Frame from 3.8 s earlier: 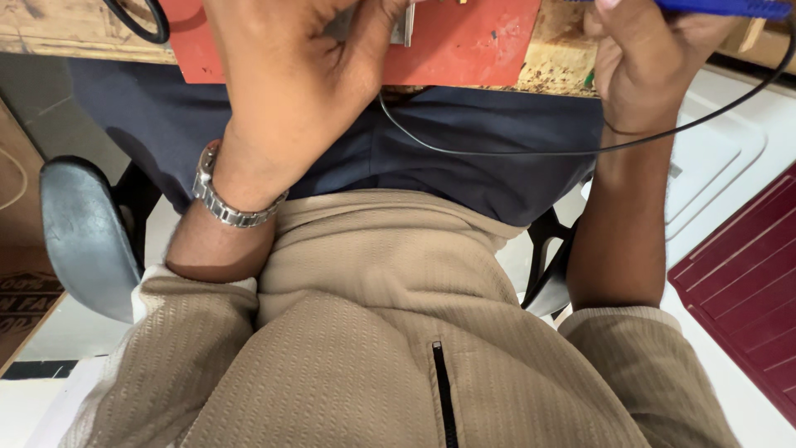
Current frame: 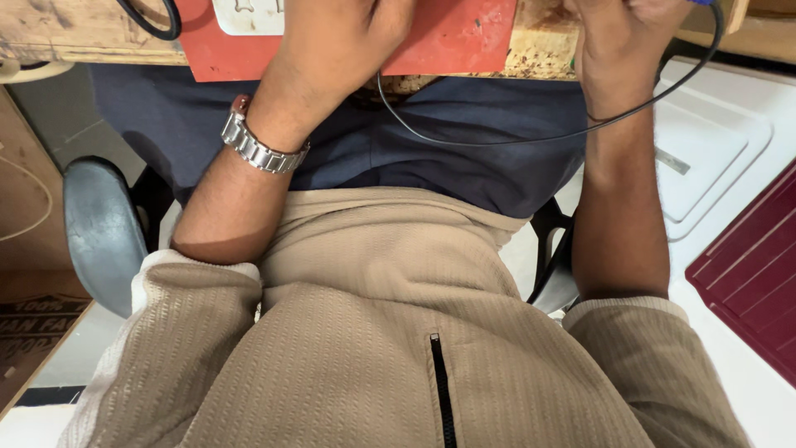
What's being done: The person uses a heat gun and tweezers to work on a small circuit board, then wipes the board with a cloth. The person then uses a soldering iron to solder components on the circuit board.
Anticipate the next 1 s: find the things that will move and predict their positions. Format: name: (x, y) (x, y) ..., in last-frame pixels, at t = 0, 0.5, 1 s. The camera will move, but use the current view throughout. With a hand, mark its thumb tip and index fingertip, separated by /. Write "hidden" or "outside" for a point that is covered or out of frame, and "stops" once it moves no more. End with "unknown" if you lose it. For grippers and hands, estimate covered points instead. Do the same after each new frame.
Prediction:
blue soldering iron with black cord: (699, 3) outside outside
right hand: outside/(589, 6) outside outside

